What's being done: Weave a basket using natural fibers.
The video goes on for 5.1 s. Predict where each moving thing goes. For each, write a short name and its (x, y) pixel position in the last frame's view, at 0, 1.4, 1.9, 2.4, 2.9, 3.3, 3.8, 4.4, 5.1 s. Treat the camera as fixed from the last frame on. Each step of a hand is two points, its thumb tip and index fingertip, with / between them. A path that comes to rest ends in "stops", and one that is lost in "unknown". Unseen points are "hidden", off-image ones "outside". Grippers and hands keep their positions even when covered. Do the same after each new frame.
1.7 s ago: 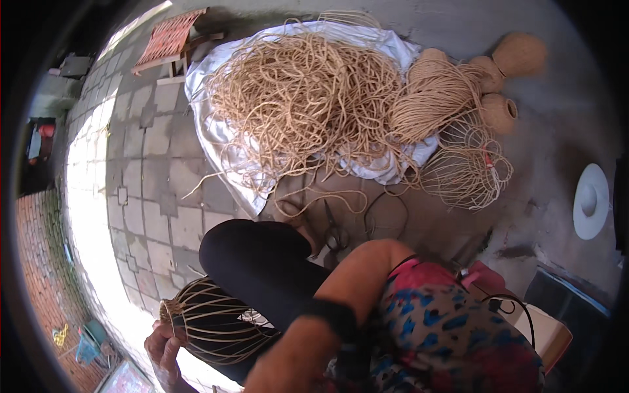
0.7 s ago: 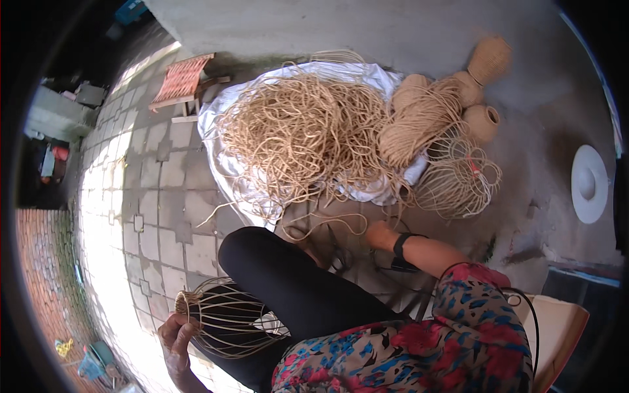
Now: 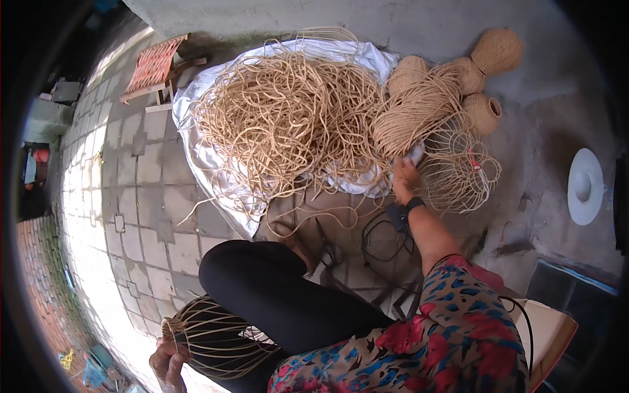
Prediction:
partly woven wire basket frame: (218, 337) (216, 343) (214, 348) (220, 382) stops
coiled bundle of tan cord: (417, 112) (539, 191) stops
long strand of tan fiber cord: hidden hidden (318, 113) hidden (183, 392) (160, 326) outside (205, 331) (239, 369)
left hand: (179, 355)/(185, 360) (182, 355)/(185, 354) (186, 350)/(190, 349) outside/(104, 361) unknown
right hand: (401, 156)/(401, 164) (336, 134)/(337, 139) (316, 92)/(320, 101) unknown

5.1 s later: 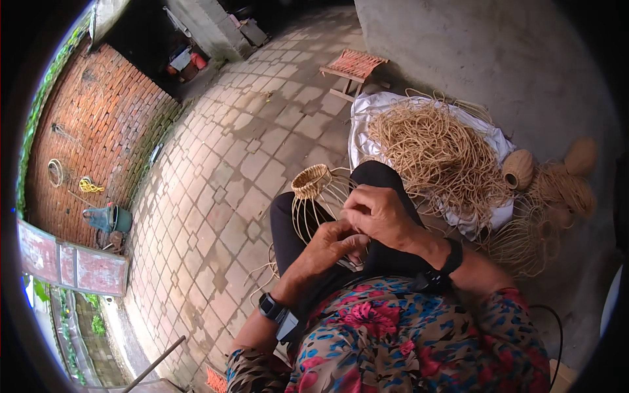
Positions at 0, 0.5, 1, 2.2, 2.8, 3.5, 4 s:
partly woven wire basket frame: (320, 204) (320, 218) (325, 220) (331, 219) (329, 220) stops
long strand of tan fiber cord: (344, 224) (334, 179) (327, 195) (321, 195) (334, 192) (330, 189) (325, 200)
left hand: (362, 234)/(364, 236) (303, 166)/(307, 176) (302, 178)/(315, 184) (312, 183)/(315, 183) (317, 185)/(316, 179) stops
right hand: (346, 213)/(349, 210) (341, 194)/(346, 195) (326, 191)/(332, 188) (313, 181)/(315, 175) (339, 194)/(343, 183) (334, 192)/(340, 186) (329, 191)/(331, 187)

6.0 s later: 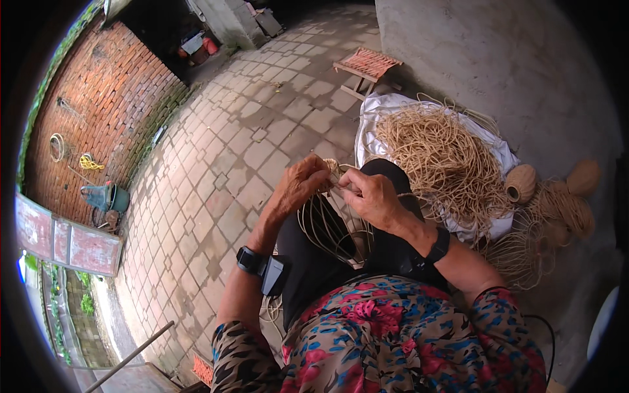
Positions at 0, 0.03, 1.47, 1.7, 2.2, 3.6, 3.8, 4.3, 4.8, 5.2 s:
long strand of tan fiber cord: (340, 187) (340, 187) (340, 199) (347, 206) (405, 214) (382, 231) stops
left hand: (324, 170)/(324, 173) (324, 171)/(323, 174) (328, 193)/(323, 177) stops
right hand: (342, 192)/(346, 186) (342, 193)/(346, 187) (353, 220)/(350, 209) (358, 214)/(360, 210) (343, 199)/(347, 196) (338, 178)/(342, 169) (341, 183)/(344, 173) (349, 157)/(355, 150) (344, 160)/(351, 156) (345, 178)/(348, 182)

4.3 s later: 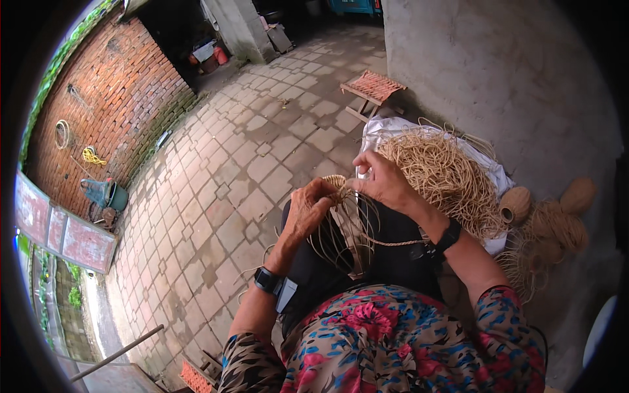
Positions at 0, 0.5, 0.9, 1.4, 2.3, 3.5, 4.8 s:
long strand of tan fiber cord: (385, 243) (385, 243) (384, 240) (380, 244) (386, 239) (392, 240) (355, 205)
left hand: (329, 200)/(331, 194) (329, 200)/(331, 193) (332, 201)/(332, 193) (332, 201)/(333, 192) (338, 186)/(336, 189) (340, 187)/(338, 192) (342, 192)/(344, 183)
right hand: (354, 172)/(359, 166) (350, 175)/(356, 172) (349, 191)/(352, 196) (343, 183)/(344, 192) (367, 193)/(369, 177) (370, 202)/(368, 196) (351, 204)/(351, 195)

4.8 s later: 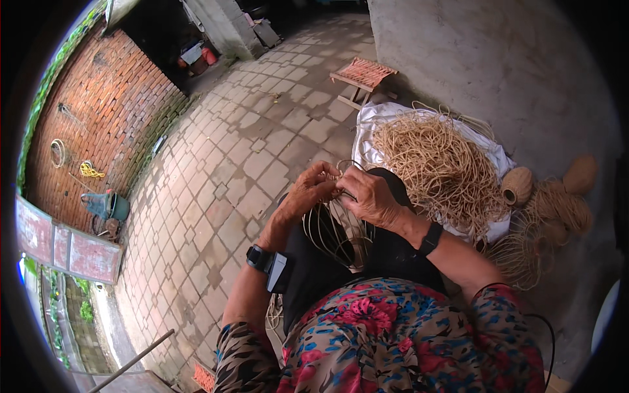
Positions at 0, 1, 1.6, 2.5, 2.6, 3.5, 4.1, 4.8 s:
long strand of tan fiber cord: (348, 196) (386, 209) (403, 190) (363, 203) (358, 212) (350, 219) (364, 230) (383, 233)
left hand: (334, 185)/(336, 175) (333, 182)/(336, 177) (331, 181)/(338, 180) (328, 183)/(334, 179) (331, 185)/(333, 181) (333, 203)/(334, 187) (328, 201)/(332, 175) (341, 204)/(337, 197)
right hand: (344, 196)/(343, 187) (388, 179)/(393, 178) (520, 211)/(524, 210) (374, 207)/(370, 198) (369, 218)/(363, 211) (364, 239)/(364, 235) (355, 204)/(360, 199) (361, 204)/(356, 194)

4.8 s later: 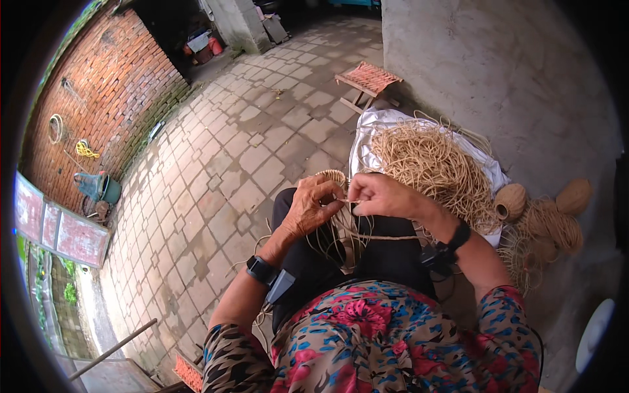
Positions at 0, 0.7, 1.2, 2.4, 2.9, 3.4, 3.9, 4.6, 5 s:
long strand of tan fiber cord: (379, 237) (409, 212) (402, 251) (403, 182) (365, 163) (360, 168) (387, 187) (393, 217) (383, 229)
left hand: (340, 204)/(336, 197) (340, 202)/(335, 198) (333, 184)/(330, 186) (329, 185)/(323, 187) (331, 186)/(332, 173) (331, 186)/(330, 177) (331, 186)/(332, 178) (338, 195)/(338, 180) (333, 200)/(341, 180)
right hand: (360, 206)/(356, 196) (405, 171)/(405, 163) (499, 172)/(504, 176) (453, 186)/(457, 184) (348, 198)/(348, 189) (375, 210)/(381, 201) (422, 190)/(424, 184) (511, 235)/(512, 235) (392, 211)/(393, 208)

